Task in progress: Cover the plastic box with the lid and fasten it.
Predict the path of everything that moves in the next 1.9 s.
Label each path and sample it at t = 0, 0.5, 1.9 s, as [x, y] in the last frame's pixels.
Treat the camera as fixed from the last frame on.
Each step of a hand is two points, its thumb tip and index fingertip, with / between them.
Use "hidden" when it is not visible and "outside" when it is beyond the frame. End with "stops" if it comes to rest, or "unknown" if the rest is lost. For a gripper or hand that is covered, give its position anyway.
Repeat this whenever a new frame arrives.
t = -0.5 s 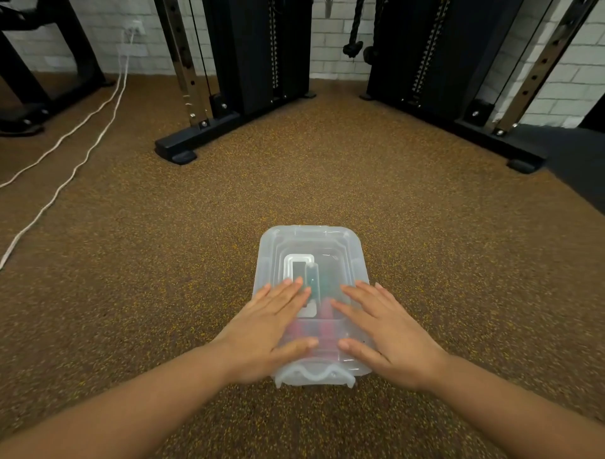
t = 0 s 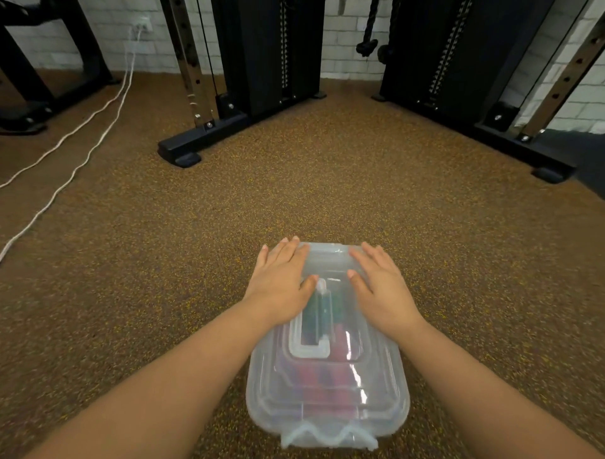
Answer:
left hand: [317, 271]/[307, 239] [321, 246]/[304, 239] [324, 250]/[311, 239]
right hand: [350, 270]/[351, 245] [325, 239]/[342, 258] [331, 255]/[338, 245]

